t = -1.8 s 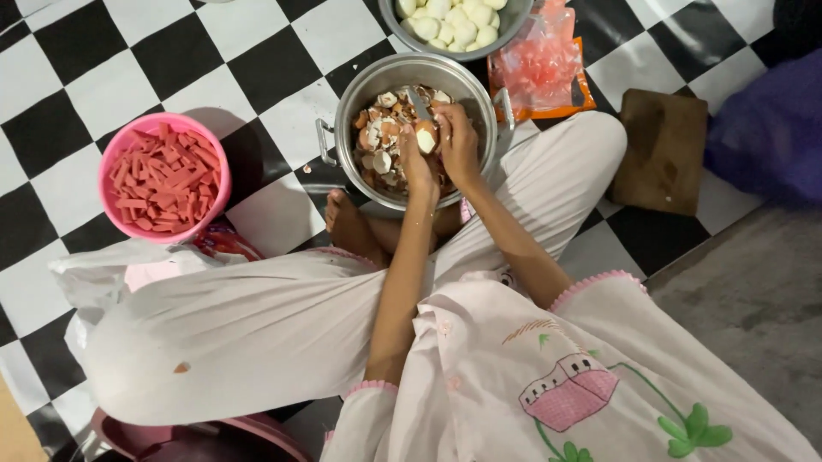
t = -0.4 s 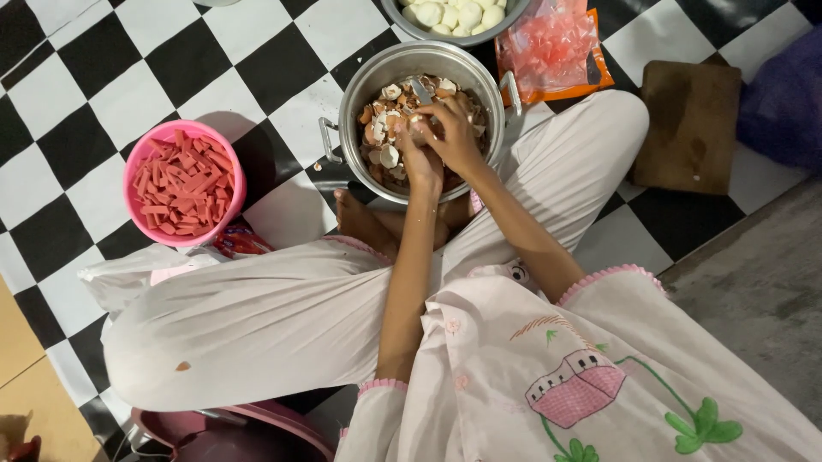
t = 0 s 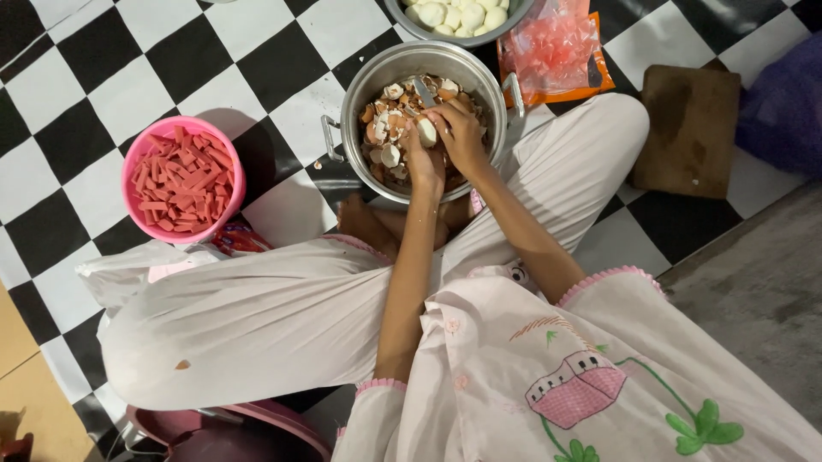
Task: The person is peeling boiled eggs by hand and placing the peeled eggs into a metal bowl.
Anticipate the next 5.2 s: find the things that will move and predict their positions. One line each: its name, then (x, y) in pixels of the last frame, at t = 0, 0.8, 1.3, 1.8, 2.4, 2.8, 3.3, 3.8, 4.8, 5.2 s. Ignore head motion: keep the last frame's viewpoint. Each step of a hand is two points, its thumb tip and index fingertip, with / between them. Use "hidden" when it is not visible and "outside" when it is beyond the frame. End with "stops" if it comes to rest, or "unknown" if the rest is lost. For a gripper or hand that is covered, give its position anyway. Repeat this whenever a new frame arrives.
boiled egg, white under its shell: (425, 132) (409, 116) (400, 99) (398, 102) (404, 99) (400, 103) (404, 103) (410, 108) (412, 110) (418, 110)
left hand: (407, 125)/(413, 124) (391, 111)/(396, 107) (380, 101)/(390, 96) (377, 105)/(386, 102) (383, 98)/(393, 94) (379, 100)/(392, 90) (382, 98)/(396, 91) (387, 87)/(403, 89) (393, 105)/(400, 103) (400, 89)/(414, 96)
right hand: (432, 111)/(424, 111) (426, 95)/(420, 91) (402, 102)/(409, 84) (412, 92)/(407, 86) (420, 82)/(414, 80) (412, 91)/(408, 84) (419, 82)/(415, 83) (420, 78)/(416, 81) (411, 88)/(409, 99) (421, 78)/(421, 93)

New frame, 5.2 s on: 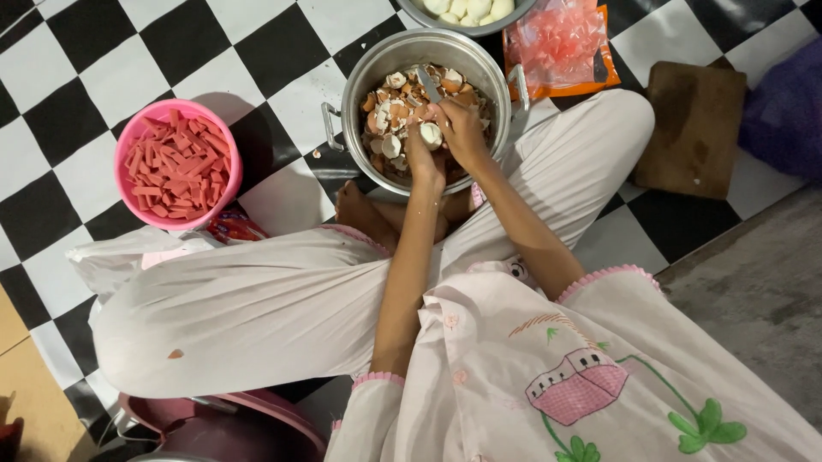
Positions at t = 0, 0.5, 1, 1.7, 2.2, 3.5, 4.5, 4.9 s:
boiled egg, white under its shell: (430, 133) (424, 135) (425, 135) (420, 138) (413, 129) stops
left hand: (412, 114)/(426, 119) (412, 119)/(409, 129) (412, 122)/(398, 133) (417, 128)/(410, 133) (407, 124)/(402, 119) stops
right hand: (430, 104)/(432, 118) (419, 118)/(420, 116) (426, 127)/(426, 124) (428, 117)/(429, 105) (418, 120)/(413, 111) (423, 118)/(424, 118) (423, 117)/(424, 122) (427, 119)/(430, 131)

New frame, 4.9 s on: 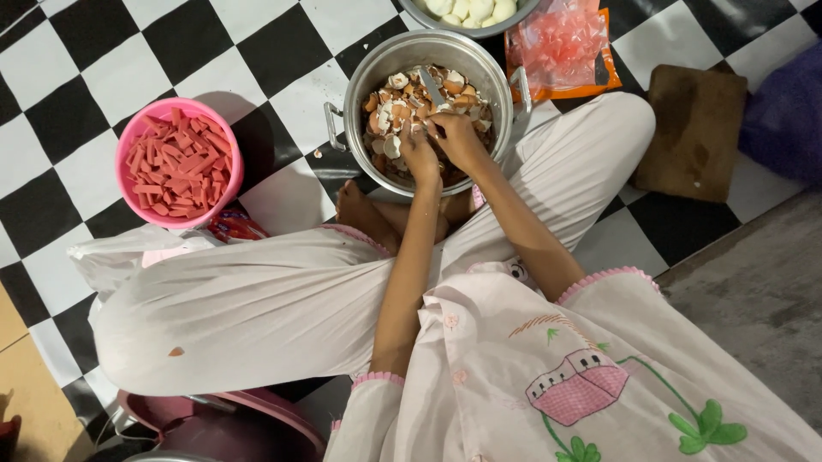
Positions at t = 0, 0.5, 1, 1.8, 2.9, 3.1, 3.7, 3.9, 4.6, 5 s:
left hand: (417, 127)/(408, 119) (423, 124)/(412, 117) (428, 128)/(415, 117) (431, 124)/(421, 109) (429, 128)/(419, 107) (430, 127)/(418, 106) (425, 121)/(421, 115) (429, 119)/(425, 114) (406, 126)/(410, 126) (409, 119)/(409, 131)
right hand: (429, 122)/(432, 133) (429, 127)/(436, 126) (429, 125)/(430, 120) (434, 121)/(435, 115) (436, 114)/(434, 111) (436, 114)/(434, 110) (436, 119)/(438, 114) (436, 116)/(438, 111) (421, 122)/(429, 114) (429, 121)/(430, 125)

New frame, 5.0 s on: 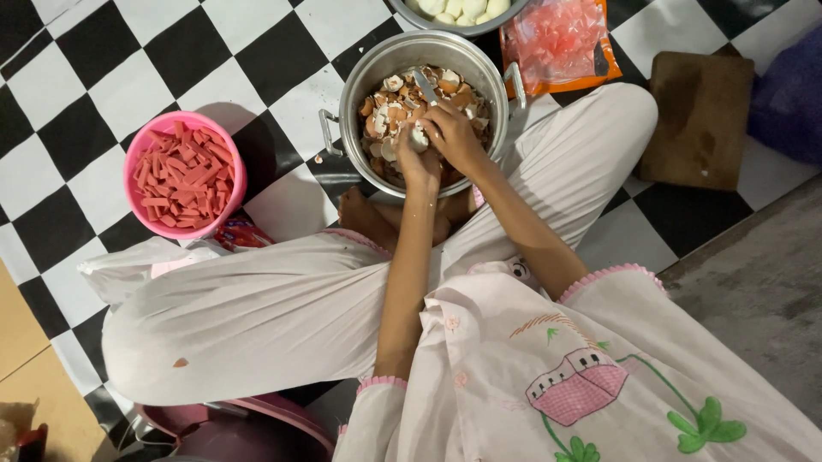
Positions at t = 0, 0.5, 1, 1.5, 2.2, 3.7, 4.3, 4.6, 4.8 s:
left hand: (403, 119)/(404, 132) (403, 122)/(403, 128) (396, 123)/(410, 118) (392, 128)/(404, 128) (396, 119)/(405, 124) (401, 121)/(419, 117) (401, 121)/(412, 123) stops
right hand: (421, 120)/(423, 124) (421, 118)/(421, 117) (446, 109)/(431, 89) (416, 126)/(413, 119) (421, 119)/(419, 116) (415, 116)/(418, 119) stops

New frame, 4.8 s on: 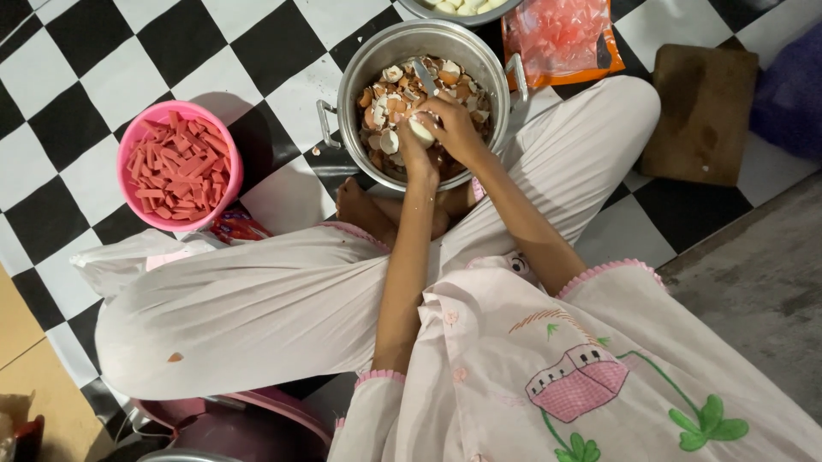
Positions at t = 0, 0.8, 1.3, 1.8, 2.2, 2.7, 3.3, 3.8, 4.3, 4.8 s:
boiled egg, white under its shell: (421, 127) (425, 121) (422, 117) (421, 118) (425, 119) (412, 123) (423, 112) (453, 35) hidden hidden
knife with pink handle: (426, 82) (426, 82) (426, 82) (426, 82) (426, 82) (426, 82) (426, 82) (426, 82) (434, 89) (437, 114)
left hand: (397, 113)/(412, 116) (398, 107)/(422, 99) (395, 107)/(433, 99) (398, 109)/(415, 100) (408, 106)/(419, 111) (390, 113)/(411, 106) (389, 108)/(409, 80) (388, 116)/(411, 108) (388, 129)/(395, 123) (387, 133)/(387, 127)
right hand: (417, 109)/(421, 113) (440, 91)/(439, 93) (425, 99)/(430, 92) (426, 106)/(427, 105) (428, 102)/(426, 97) (451, 83)/(451, 74) (430, 124)/(431, 97) (464, 44)/(459, 32) (442, 114)/(457, 91) (466, 103)/(460, 84)

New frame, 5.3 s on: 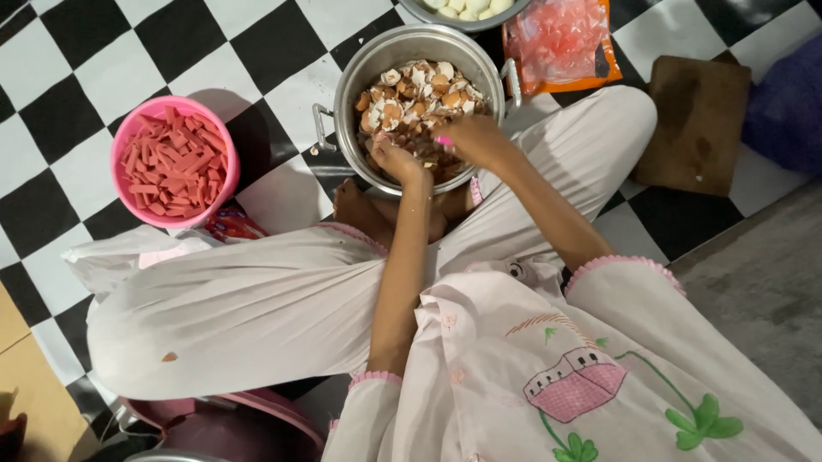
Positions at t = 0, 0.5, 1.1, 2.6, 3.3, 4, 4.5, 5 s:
knife with pink handle: (437, 139) (453, 92) (459, 113) (416, 109) (368, 118) (365, 77) (388, 95) (410, 109)
brown boiled egg: hidden hidden hidden (397, 110) (410, 121) stops
left hand: (379, 136)/(381, 132) (395, 138)/(395, 131) (403, 125)/(407, 110) (373, 109)/(390, 90) (383, 117)/(408, 115) (385, 117)/(406, 112) (392, 106)/(408, 106) (391, 108)/(407, 105)
right hand: (457, 144)/(442, 138) (480, 102)/(457, 74) (479, 119)/(463, 112) (435, 132)/(435, 104) (418, 130)/(403, 110) (428, 102)/(406, 80) (427, 119)/(411, 89) (415, 111)/(409, 83)

